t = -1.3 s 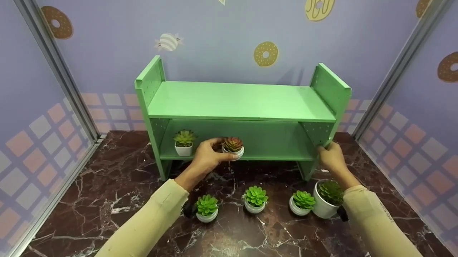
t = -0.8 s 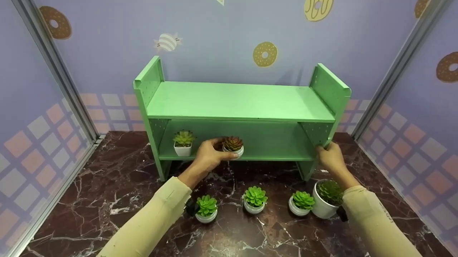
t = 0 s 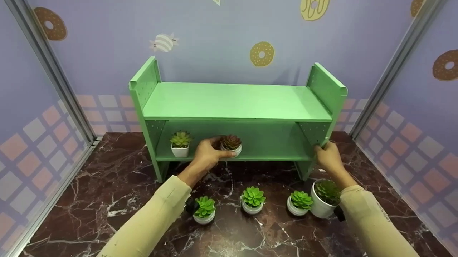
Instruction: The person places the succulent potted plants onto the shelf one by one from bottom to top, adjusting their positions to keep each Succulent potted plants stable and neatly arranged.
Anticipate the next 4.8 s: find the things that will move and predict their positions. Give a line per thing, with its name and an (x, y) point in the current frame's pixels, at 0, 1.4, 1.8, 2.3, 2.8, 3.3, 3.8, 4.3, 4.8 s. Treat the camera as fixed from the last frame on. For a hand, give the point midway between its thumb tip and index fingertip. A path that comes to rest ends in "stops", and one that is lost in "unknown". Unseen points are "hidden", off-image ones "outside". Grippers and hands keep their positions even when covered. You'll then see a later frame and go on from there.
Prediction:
left hand: (230, 143) (233, 143) (231, 142) (228, 142) (222, 142) (220, 147) (216, 151) (210, 159) (205, 170)

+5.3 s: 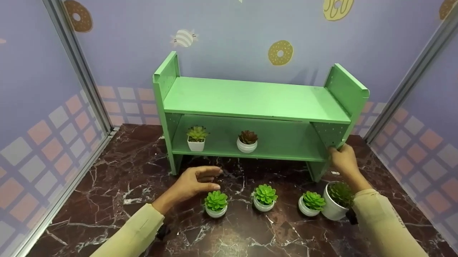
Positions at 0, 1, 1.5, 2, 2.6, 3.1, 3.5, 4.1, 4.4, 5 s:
green succulent in round white pot: (216, 204) (216, 204) (216, 204) (216, 204) (216, 203) (217, 203) (219, 201) (224, 196) (227, 192) (232, 183)
left hand: (217, 175) (220, 192) (216, 195) (214, 201) (214, 203) (214, 202) (217, 200) (222, 195) (224, 191) (229, 181)

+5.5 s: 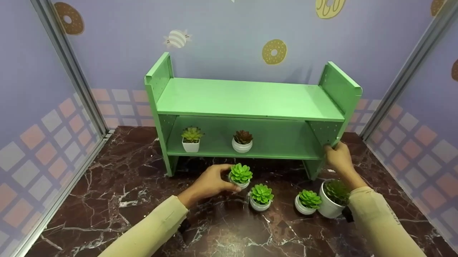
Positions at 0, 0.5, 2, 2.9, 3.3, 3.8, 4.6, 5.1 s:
green succulent in round white pot: (240, 176) (250, 173) (272, 163) (281, 156) (285, 152) (287, 147) (288, 146) (291, 145)
left hand: (237, 174) (247, 171) (268, 161) (276, 154) (280, 151) (281, 145) (287, 144) (288, 142)

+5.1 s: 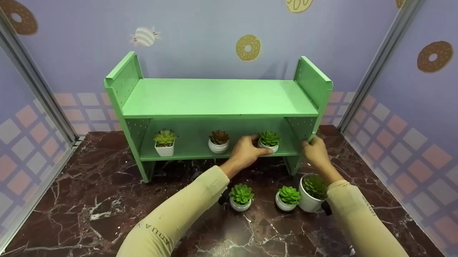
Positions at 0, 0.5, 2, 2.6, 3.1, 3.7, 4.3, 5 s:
left hand: (266, 140) (268, 138) (261, 137) (256, 143) (248, 162) (237, 176) (237, 185) (234, 193)

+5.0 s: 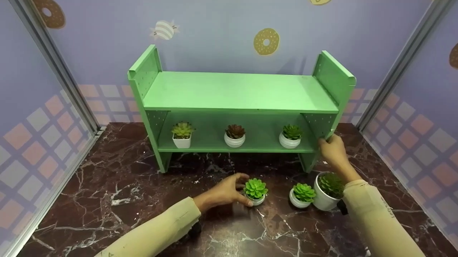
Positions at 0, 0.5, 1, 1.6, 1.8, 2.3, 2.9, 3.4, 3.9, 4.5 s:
green succulent in round white pot: (255, 192) (255, 191) (253, 190) (246, 178) (241, 167) (231, 150) (218, 131) (207, 117) (195, 104) (185, 93)
left hand: (248, 187) (251, 191) (250, 189) (242, 178) (238, 168) (228, 149) (216, 132) (206, 118) (196, 106) (186, 94)

